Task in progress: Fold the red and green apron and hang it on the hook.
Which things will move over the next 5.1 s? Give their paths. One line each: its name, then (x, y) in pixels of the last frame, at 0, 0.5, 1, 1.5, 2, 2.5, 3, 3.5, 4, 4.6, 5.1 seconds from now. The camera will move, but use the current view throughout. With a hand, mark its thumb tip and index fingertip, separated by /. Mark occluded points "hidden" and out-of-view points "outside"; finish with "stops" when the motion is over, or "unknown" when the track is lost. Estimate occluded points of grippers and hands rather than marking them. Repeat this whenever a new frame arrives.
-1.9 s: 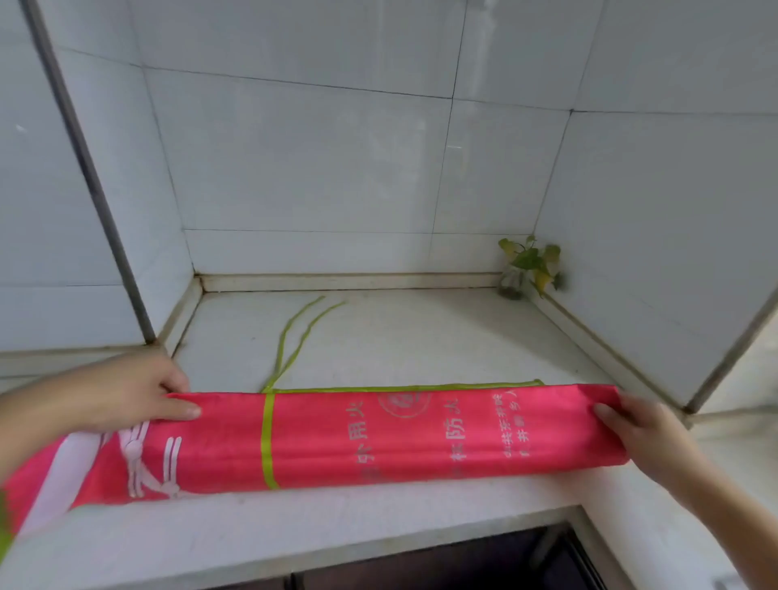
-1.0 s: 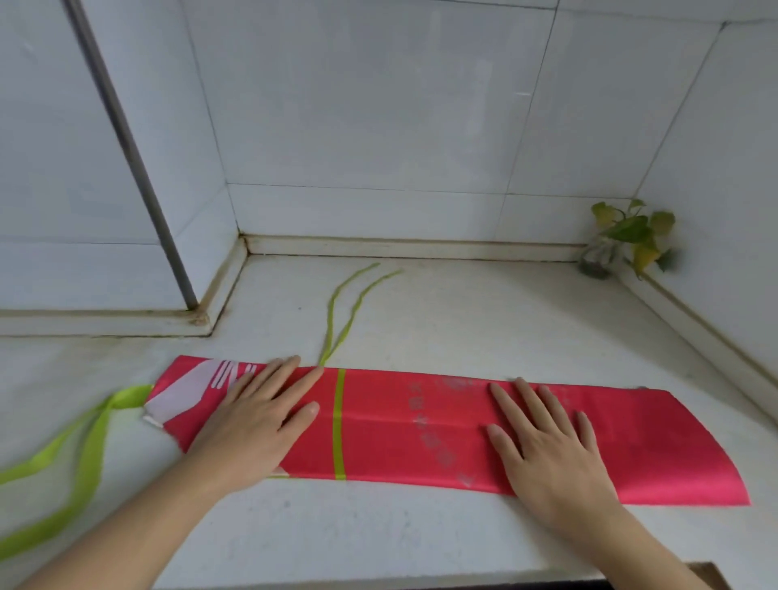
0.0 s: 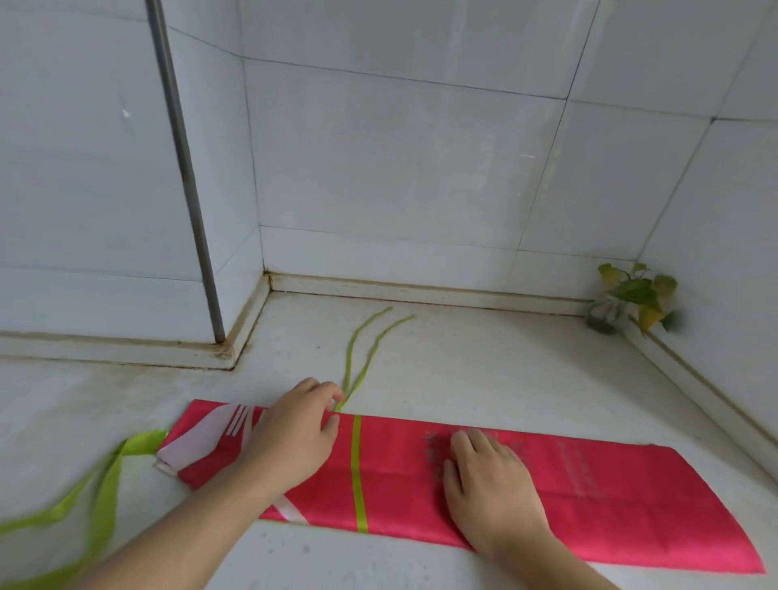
red and green apron: (419, 480) (423, 456) (440, 475) (429, 492) (424, 471) (451, 473) (453, 474) (423, 477) (401, 475) (378, 476) (379, 472)
left hand: (336, 412)/(347, 396) (465, 568)/(451, 521) (414, 514)/(412, 500) (296, 472)/(270, 479) (297, 435)/(270, 444) (452, 469)/(463, 435) (446, 482)/(447, 436) (373, 471)/(357, 441) (312, 467)/(278, 424) (319, 464)/(284, 411) (302, 410)/(296, 431)
right hand: (452, 468)/(459, 472) (454, 460)/(465, 468) (562, 532)/(518, 490) (642, 509)/(671, 525) (638, 469)/(664, 485) (645, 467)/(653, 482) (636, 448)/(661, 448) (491, 486)/(475, 438) (621, 480)/(609, 433) (410, 493)/(386, 448) (409, 490)/(386, 443)

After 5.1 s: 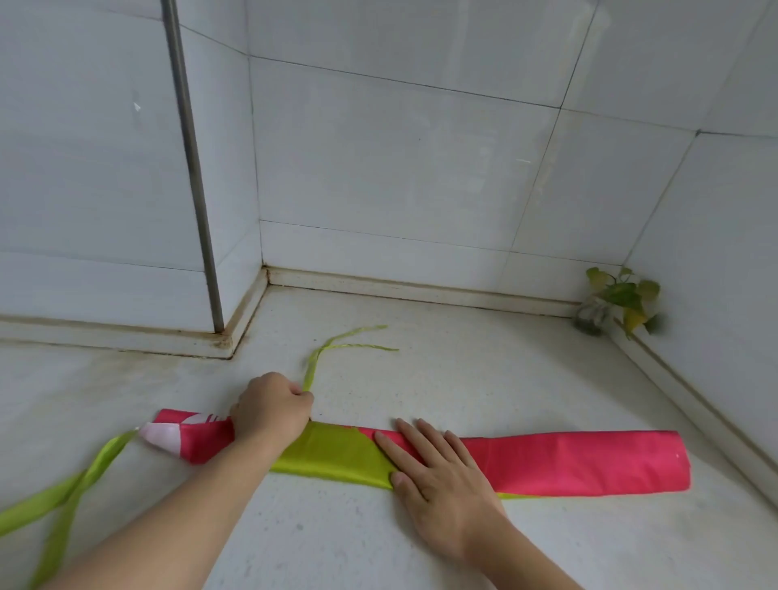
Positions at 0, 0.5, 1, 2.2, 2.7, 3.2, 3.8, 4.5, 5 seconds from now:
red and green apron: (371, 457) (368, 458) (372, 461) (447, 463) (454, 465) (382, 454) (374, 443) (345, 402) (348, 423)
left hand: (298, 398)/(292, 417) (300, 339)/(296, 329) (357, 543)/(351, 565) (443, 473)/(422, 450) (443, 470)/(422, 447) (432, 516)/(473, 450) (444, 457)/(455, 460) (417, 419)/(417, 426) (303, 396)/(299, 391)
right hand: (399, 474)/(378, 430) (396, 473)/(379, 431) (398, 472)/(383, 428) (628, 478)/(670, 498) (593, 442)/(597, 452) (574, 451)/(569, 445) (409, 375)/(416, 373) (439, 466)/(448, 440) (460, 500)/(459, 451)

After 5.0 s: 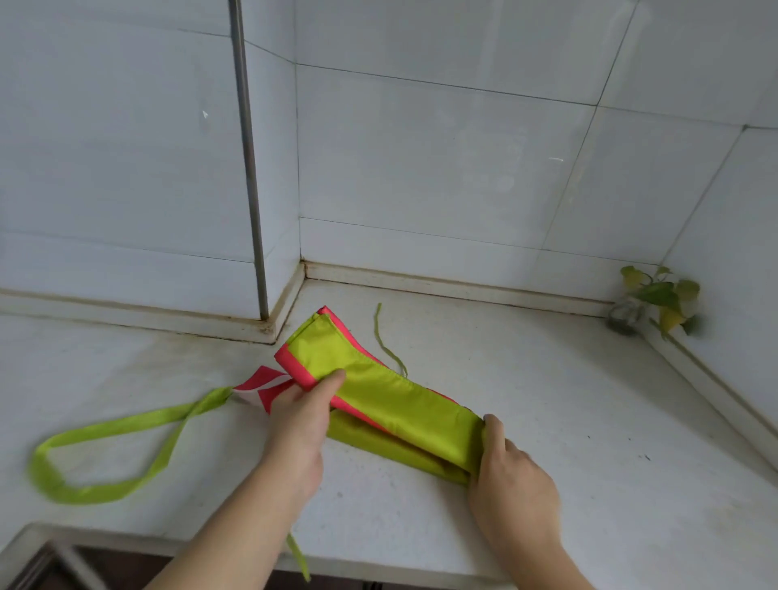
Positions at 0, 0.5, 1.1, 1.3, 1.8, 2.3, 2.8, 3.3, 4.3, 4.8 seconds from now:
red and green apron: (383, 404) (393, 421) (387, 418) (383, 422) (379, 422) (384, 425) (362, 417) (362, 412) (411, 434) (414, 439)
left hand: (344, 376)/(339, 372) (339, 380)/(336, 400) (302, 394)/(307, 392) (289, 395)/(290, 409) (292, 385)/(276, 401) (357, 406)/(352, 383) (345, 404)/(336, 368) (368, 478)/(356, 480) (410, 426)/(390, 384) (411, 433)/(393, 396)
right hand: (488, 481)/(488, 435) (506, 470)/(501, 444) (486, 449)/(493, 470) (501, 477)/(501, 469) (492, 484)/(460, 435) (486, 477)/(459, 422) (395, 442)/(374, 408) (392, 440)/(375, 408) (480, 456)/(497, 444) (485, 450)/(474, 434)

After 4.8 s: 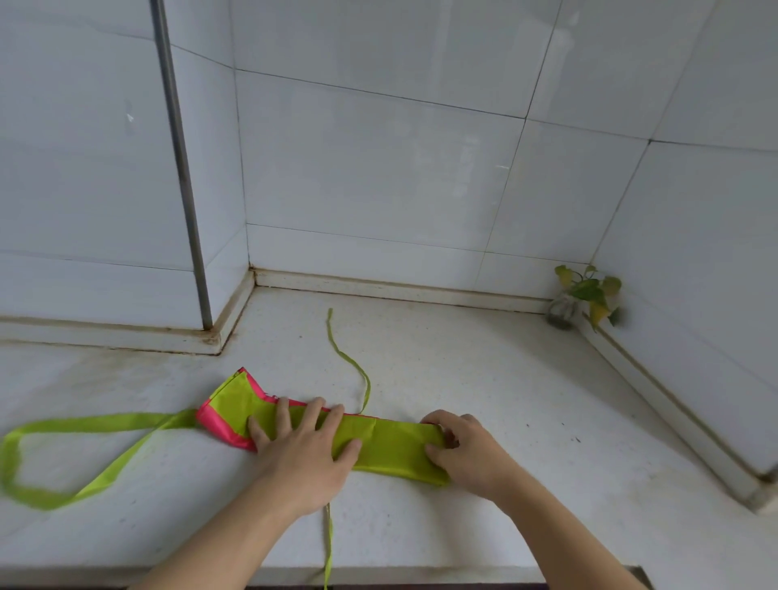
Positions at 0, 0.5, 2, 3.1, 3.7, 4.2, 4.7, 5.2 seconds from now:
red and green apron: (362, 440) (360, 444) (347, 430) (292, 451) (304, 453) (340, 480) (360, 480) (380, 507)
left hand: (358, 434)/(342, 399) (349, 427)/(342, 395) (337, 439)/(348, 401) (248, 464)/(277, 411) (257, 466)/(290, 414) (351, 438)/(352, 420) (348, 466)/(352, 430) (325, 463)/(360, 480)
right hand: (430, 445)/(420, 431) (430, 440)/(447, 453) (366, 453)/(371, 435) (347, 472)/(334, 429) (341, 446)/(352, 442) (353, 445)/(357, 428) (379, 466)/(369, 431) (445, 487)/(398, 476)

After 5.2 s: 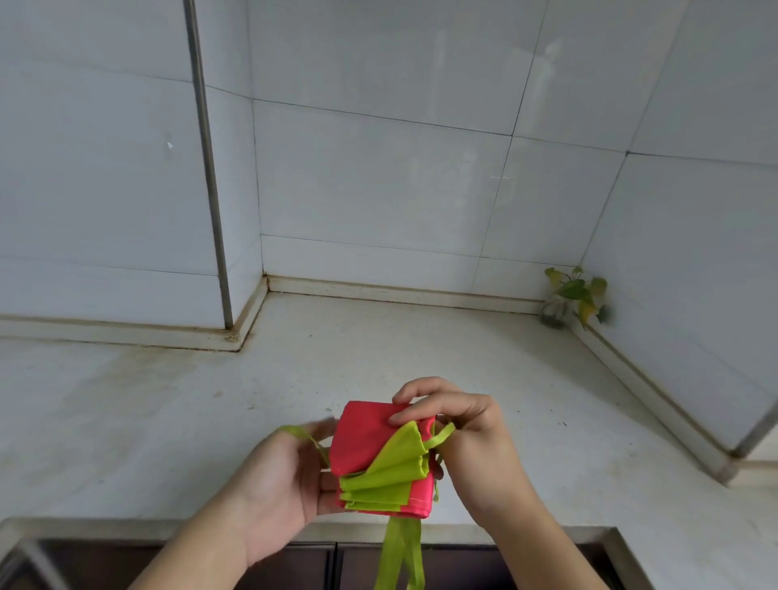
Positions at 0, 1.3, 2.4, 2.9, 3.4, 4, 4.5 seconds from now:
red and green apron: (383, 460) outside hidden hidden hidden (379, 462) (393, 525)
left hand: (337, 427)/(366, 442) outside/(418, 565) unknown
right hand: (436, 445)/(397, 430) (546, 534)/outside unknown

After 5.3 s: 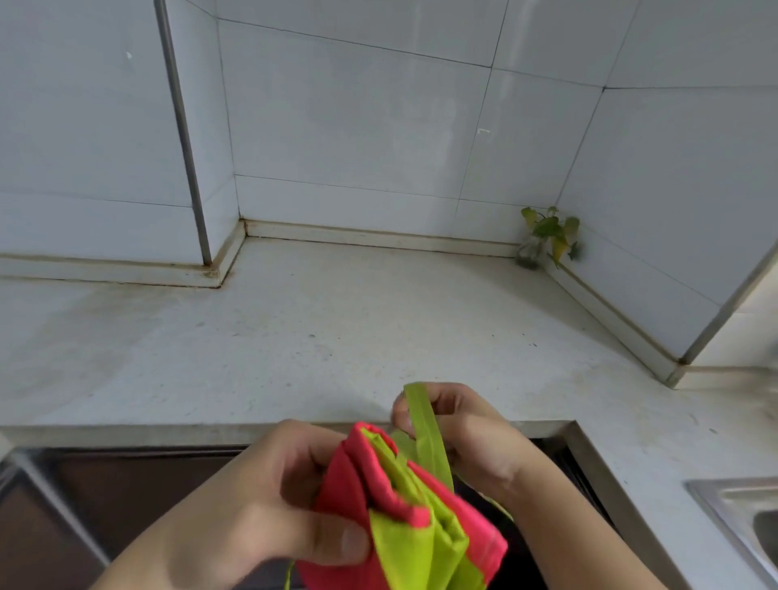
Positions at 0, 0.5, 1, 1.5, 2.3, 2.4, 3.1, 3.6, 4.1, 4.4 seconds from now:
red and green apron: (401, 517) (374, 400) (370, 406) (358, 421) (347, 419) (370, 442) (365, 419) (360, 405) (383, 371) (384, 365)
right hand: (399, 437)/(393, 430) (374, 508)/(369, 503) (314, 492)/(323, 491) (365, 347)/(372, 360) (505, 380)/(479, 365) (453, 357)/(411, 330) (405, 364)/(396, 389) (380, 403)/(400, 413) (407, 352)/(429, 380) (402, 347)/(443, 360)

